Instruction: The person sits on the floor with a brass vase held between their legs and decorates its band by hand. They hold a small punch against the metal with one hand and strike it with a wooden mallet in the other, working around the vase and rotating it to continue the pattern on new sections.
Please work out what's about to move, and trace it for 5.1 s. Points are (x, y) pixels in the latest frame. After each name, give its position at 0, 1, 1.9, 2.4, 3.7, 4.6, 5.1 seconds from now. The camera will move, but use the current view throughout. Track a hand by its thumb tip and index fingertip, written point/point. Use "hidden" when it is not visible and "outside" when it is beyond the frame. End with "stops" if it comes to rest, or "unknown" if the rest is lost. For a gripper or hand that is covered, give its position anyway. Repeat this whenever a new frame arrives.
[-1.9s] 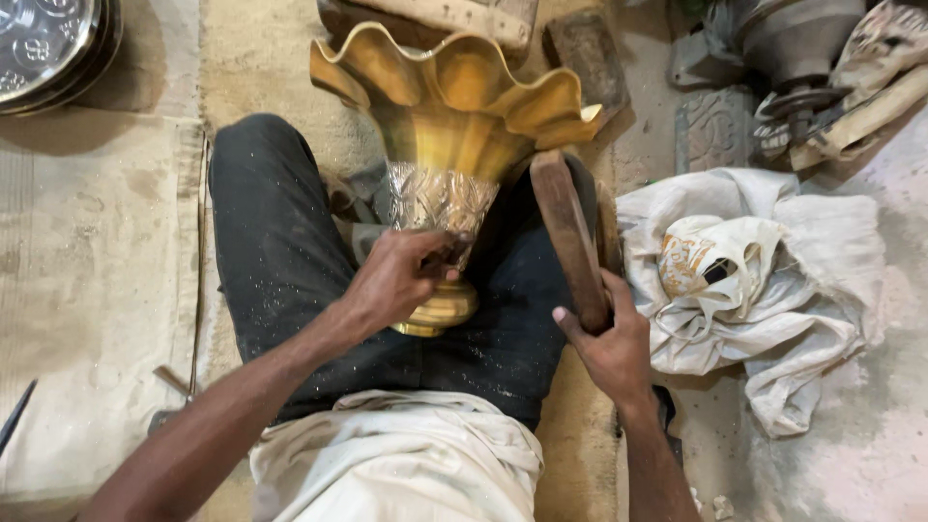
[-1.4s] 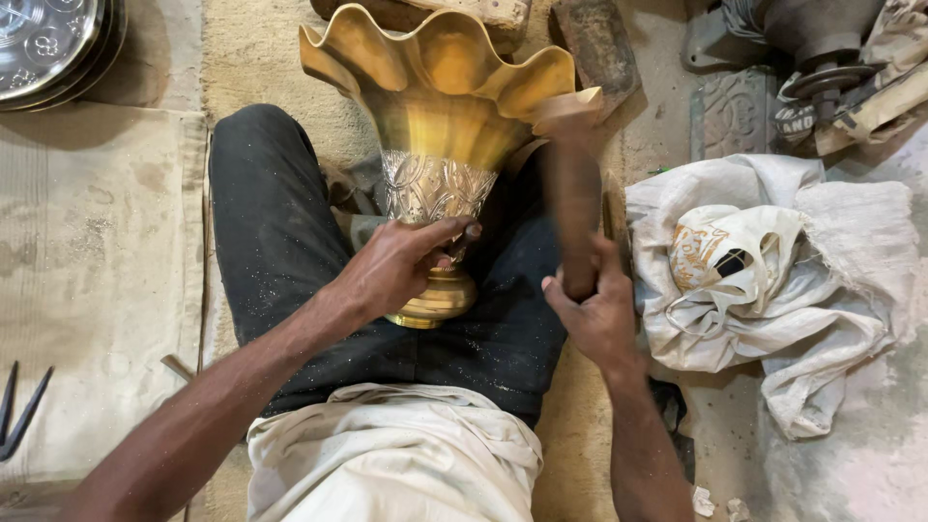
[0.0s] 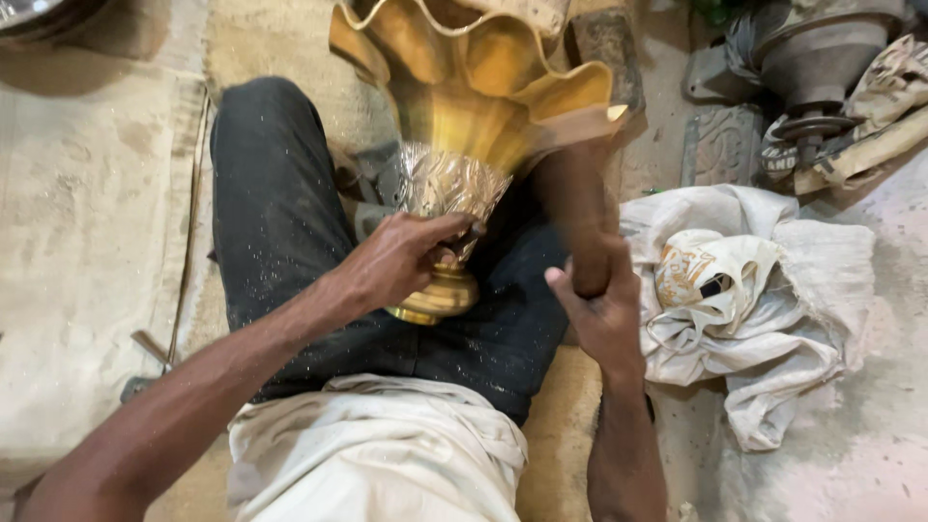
wooden mallet stick: (580, 218) (605, 211) (537, 227) (528, 228) (562, 217) (497, 230) (491, 222)
left hand: (443, 254)/(474, 225) (438, 257)/(479, 222) (441, 255)/(480, 225) (442, 254)/(478, 223) (435, 259)/(465, 220) (444, 258)/(456, 246) (436, 254)/(454, 227)
right hand: (556, 274)/(586, 240) (566, 264)/(593, 243) (585, 281)/(589, 242) (582, 275)/(582, 240) (562, 255)/(580, 236) (592, 278)/(579, 236) (579, 275)/(568, 227)

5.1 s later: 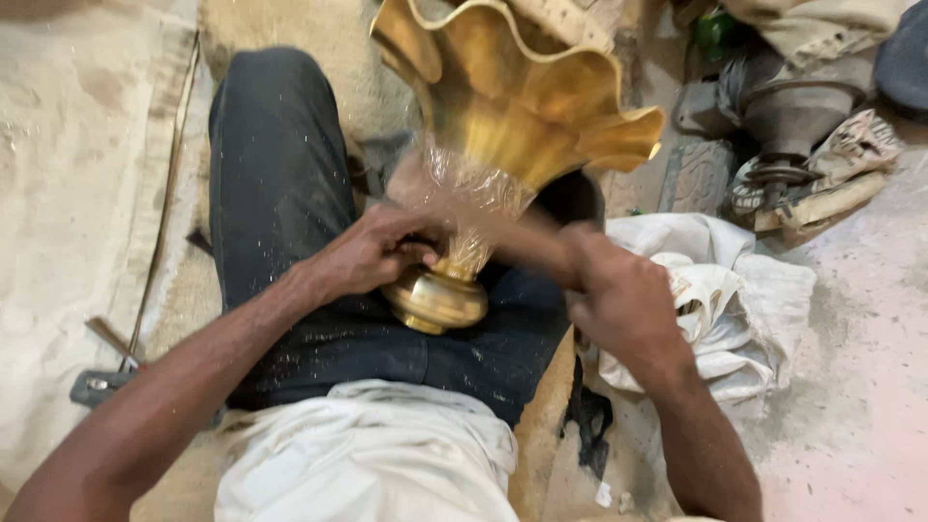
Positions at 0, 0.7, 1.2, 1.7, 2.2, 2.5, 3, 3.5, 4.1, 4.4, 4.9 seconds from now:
wooden mallet stick: (496, 226) (494, 227) (513, 262) (520, 261) (587, 266) (555, 262) (563, 263) (535, 242) (546, 242) (519, 246) (516, 249)
small metal punch: hidden hidden outside outside (420, 194) (466, 231) (482, 243) (476, 243) (480, 249) (472, 248) (466, 248)
left hand: (436, 252)/(458, 227) (423, 210)/(429, 176) outside (561, 10)/outside (425, 235)/(430, 217) (451, 251)/(475, 227) (464, 263)/(499, 231) (439, 258)/(485, 231) (448, 264)/(491, 236) (444, 259)/(486, 235) (429, 259)/(479, 233)
right hand: (576, 288)/(574, 242) (530, 296)/(548, 272) (465, 321)/(471, 285) (476, 290)/(484, 274) (539, 311)/(564, 291) (536, 321)/(568, 290) (543, 318)/(575, 289) (550, 301)/(569, 263) (541, 301)/(559, 272) (550, 306)/(564, 271) (558, 308)/(569, 270)

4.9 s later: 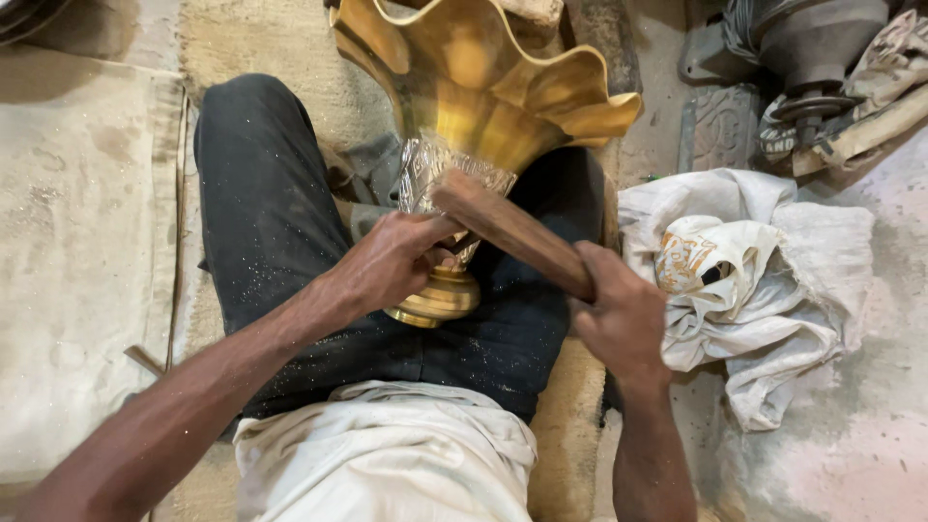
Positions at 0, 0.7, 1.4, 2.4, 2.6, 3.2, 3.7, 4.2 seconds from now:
wooden mallet stick: (518, 236) (637, 205) (665, 191) (585, 188) (522, 211) (592, 153) (544, 163) (507, 186)
small metal punch: (463, 242) (465, 240) (468, 237) (458, 232) (447, 234) (444, 227) (438, 226) (432, 220)
left hand: (428, 259)/(472, 225) (432, 257)/(473, 228) (432, 257)/(477, 218) (434, 253)/(462, 213) (445, 251)/(462, 230) (437, 252)/(451, 217) stops
right hand: (571, 293)/(575, 251) (566, 277)/(589, 250) (577, 263)/(607, 247) (579, 254)/(599, 236) (595, 259)/(586, 220) (560, 237)/(583, 212) (573, 225)/(594, 206) (576, 233)/(574, 193)

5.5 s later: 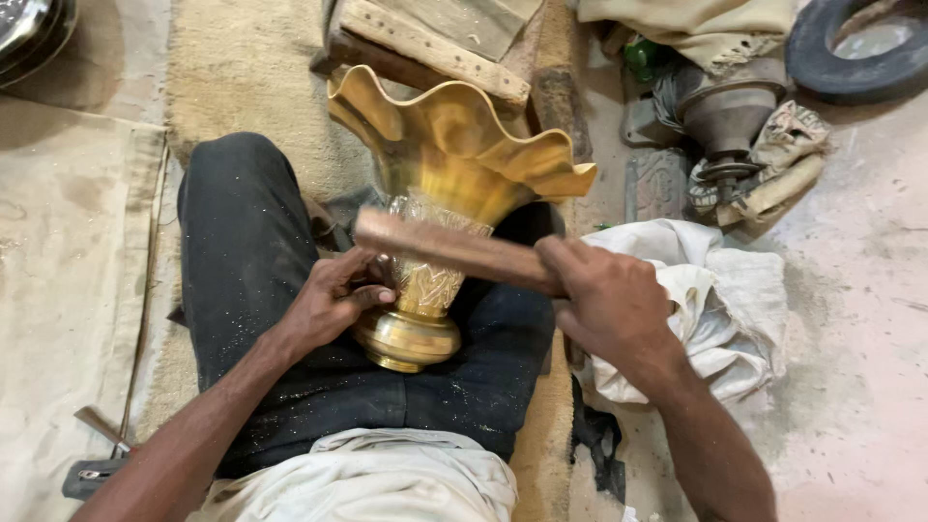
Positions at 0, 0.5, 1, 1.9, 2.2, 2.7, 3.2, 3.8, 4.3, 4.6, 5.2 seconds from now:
wooden mallet stick: (464, 254) (463, 272) (574, 310) (508, 309) (517, 315) (521, 302) (514, 313) (500, 288) (494, 292) (492, 282) (500, 265)
small metal punch: (383, 267) (385, 256) (387, 246) (445, 292) (437, 290) (438, 288) (432, 287) (428, 283) (418, 288) (425, 280) (422, 273)
left hand: (396, 292)/(403, 259) (392, 296)/(395, 268) (404, 277)/(399, 234) (426, 306)/(447, 283) (420, 303)/(442, 282) (414, 306)/(445, 277) (416, 303)/(436, 276) (410, 302)/(436, 272) (404, 301)/(434, 269) (418, 302)/(431, 271) (422, 292)/(437, 266)
right hand: (559, 296)/(546, 262) (551, 325)/(546, 284) (527, 357)/(551, 337) (526, 369)/(543, 332) (535, 362)/(558, 330) (515, 359)/(541, 311) (528, 358)/(550, 306) (515, 337)/(530, 284) (547, 341)/(538, 281) (545, 343)/(534, 274) (554, 332)/(524, 258)

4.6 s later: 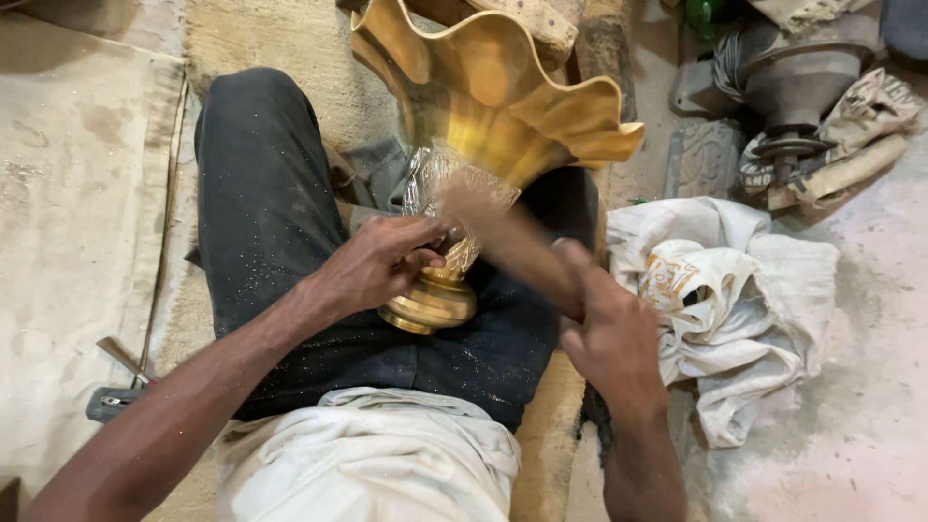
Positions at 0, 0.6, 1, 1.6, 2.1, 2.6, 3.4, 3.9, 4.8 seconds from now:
wooden mallet stick: (519, 246) (529, 229) (501, 229) (481, 218) (459, 206) (462, 177) (604, 175) (521, 236) (539, 246)
small metal punch: (448, 239) (445, 232) (434, 232) hidden hidden (407, 210) (321, 22) outside (487, 59)
left hand: (439, 262)/(455, 230) (444, 252)/(462, 225) (442, 251)/(453, 218) (432, 241)/(448, 207) (427, 236)/(425, 216) (422, 231)/(423, 217) (353, 31)/(354, 22) outside (525, 92)/(510, 71)
right hand: (569, 316)/(566, 242) (581, 306)/(557, 223) (588, 296)/(557, 215) (570, 288)/(540, 209) (547, 252)/(514, 180) (528, 239)/(514, 169) (544, 260)/(573, 222) (470, 271)/(489, 224) (507, 246)/(512, 227)

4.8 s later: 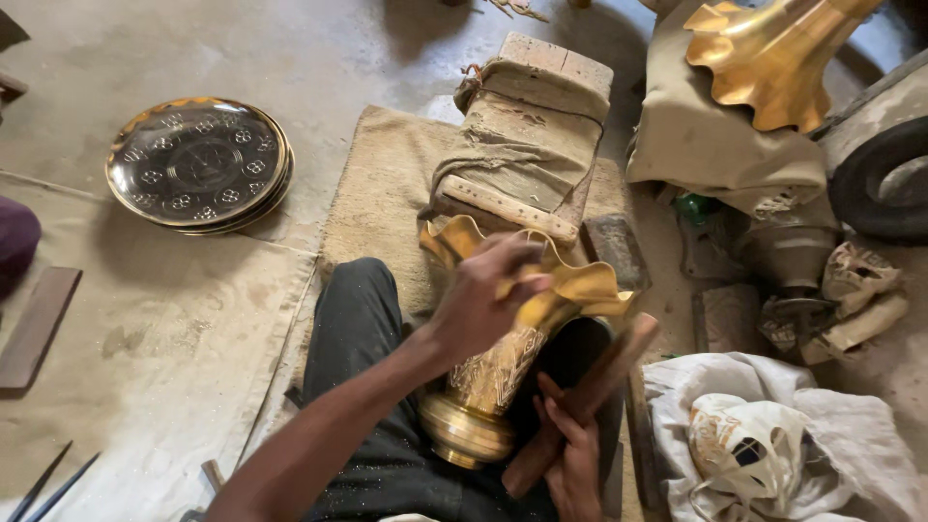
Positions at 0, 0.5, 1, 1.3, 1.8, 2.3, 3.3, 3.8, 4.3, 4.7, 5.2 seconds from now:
wooden mallet stick: (581, 406) (626, 425) (607, 437) (646, 438) (565, 416) (570, 430) (563, 415) (585, 396) (553, 407) (545, 401) (547, 389)
small metal punch: (519, 261) (479, 358) (532, 404) (535, 406) (519, 405) (513, 407) (508, 402) (503, 392) (493, 396) stops
left hand: (547, 280)/(535, 267) (484, 387)/(481, 380) (514, 420)/(545, 393) (515, 422)/(547, 395) (511, 423)/(538, 391) (501, 419)/(527, 395) (484, 414)/(522, 386) (489, 412)/(511, 385) (493, 411)/(507, 385) (488, 407)/(502, 382) (491, 409)/(499, 380)
right hand: (552, 405)/(555, 388) (588, 470)/(623, 439) (595, 494)/(627, 460) (604, 474)/(637, 454) (603, 489)/(606, 437) (603, 478)/(611, 439) (619, 476)/(607, 410) (592, 444)/(616, 385) (616, 472)/(599, 403) (615, 461)/(596, 396) (607, 441)/(579, 367)

